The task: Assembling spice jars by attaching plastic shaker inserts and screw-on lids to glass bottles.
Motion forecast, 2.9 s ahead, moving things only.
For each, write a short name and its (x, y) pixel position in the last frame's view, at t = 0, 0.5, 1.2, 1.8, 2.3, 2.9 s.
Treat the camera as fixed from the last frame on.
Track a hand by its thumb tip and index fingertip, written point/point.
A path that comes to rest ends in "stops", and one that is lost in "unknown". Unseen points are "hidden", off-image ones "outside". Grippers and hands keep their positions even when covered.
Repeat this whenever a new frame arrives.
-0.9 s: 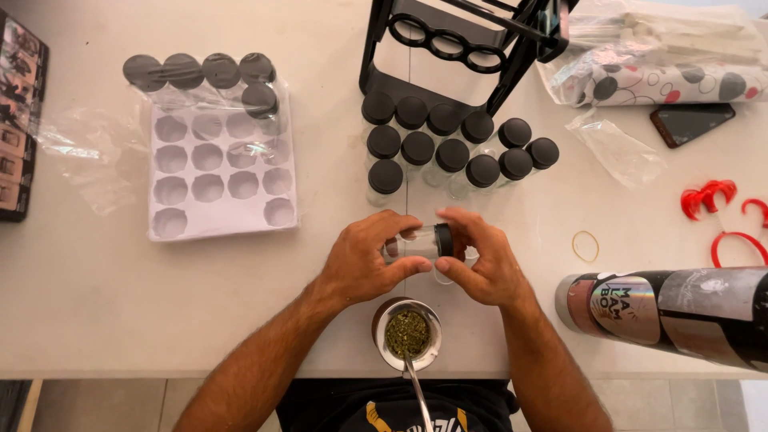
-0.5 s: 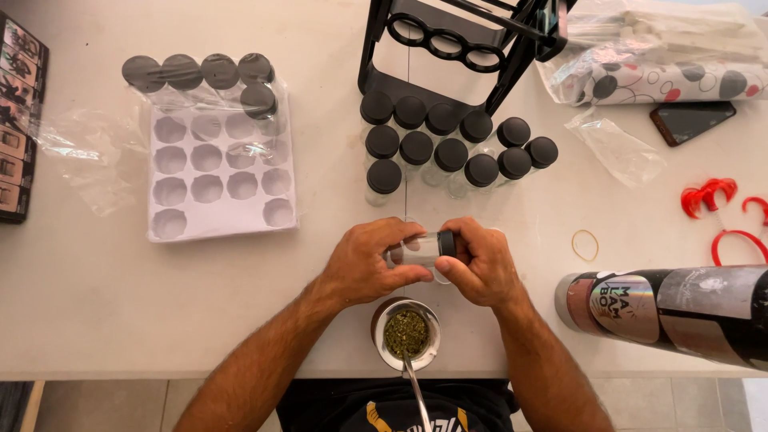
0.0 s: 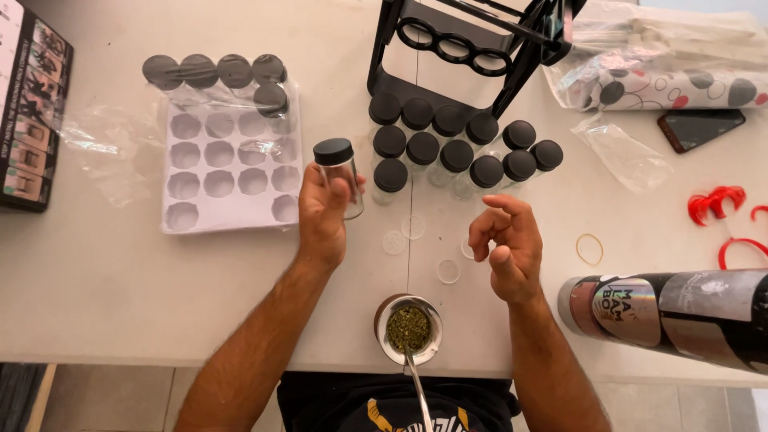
glass spice jar with black lid: (340, 178) (342, 126) (348, 126) stops
glass spice jar with black lid: (274, 110) (274, 110) (274, 110) (265, 97) (261, 96) (212, 114)
left hand: (339, 178)/(342, 164) (363, 140)/(337, 111) (268, 153)/(247, 123) (287, 107)/(252, 75) (279, 96)/(245, 72) (196, 98)/(174, 87)
right hand: (505, 257)/(486, 198) (503, 260)/(488, 206) (477, 269)/(468, 222) (466, 269)/(465, 229) stops

